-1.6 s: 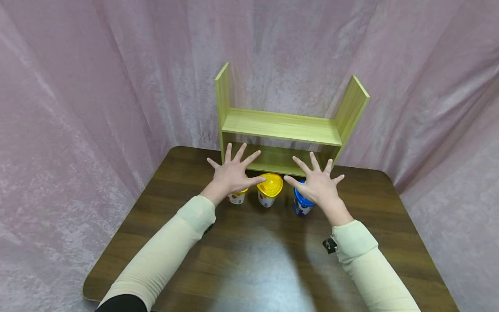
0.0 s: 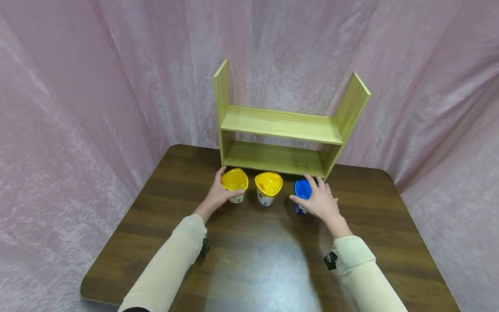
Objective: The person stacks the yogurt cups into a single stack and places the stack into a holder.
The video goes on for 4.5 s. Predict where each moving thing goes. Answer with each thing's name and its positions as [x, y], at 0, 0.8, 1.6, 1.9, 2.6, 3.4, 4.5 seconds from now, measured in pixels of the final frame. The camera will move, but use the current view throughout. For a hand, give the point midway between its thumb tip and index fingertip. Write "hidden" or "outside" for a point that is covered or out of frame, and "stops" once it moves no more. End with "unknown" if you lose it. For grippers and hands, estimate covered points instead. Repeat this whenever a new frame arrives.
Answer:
berry yogurt cup with blue lid: [302, 196] [302, 196] [302, 196] [305, 194] [299, 172] [261, 161] [234, 165]
right hand: [295, 184] [295, 188] [295, 188] [299, 186] [293, 164] [254, 153] [227, 156]

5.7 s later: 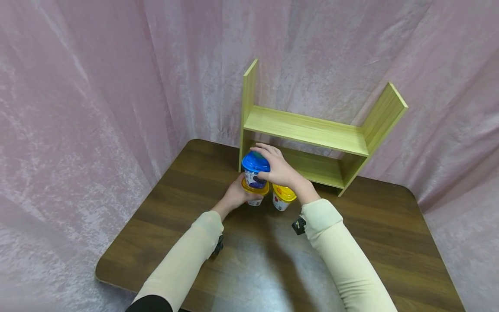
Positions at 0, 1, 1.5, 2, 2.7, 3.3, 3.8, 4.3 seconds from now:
strawberry yogurt cup with yellow lid: [283, 196] [283, 196] [282, 192] [283, 193] [293, 182] [298, 165] [299, 146] [291, 137]

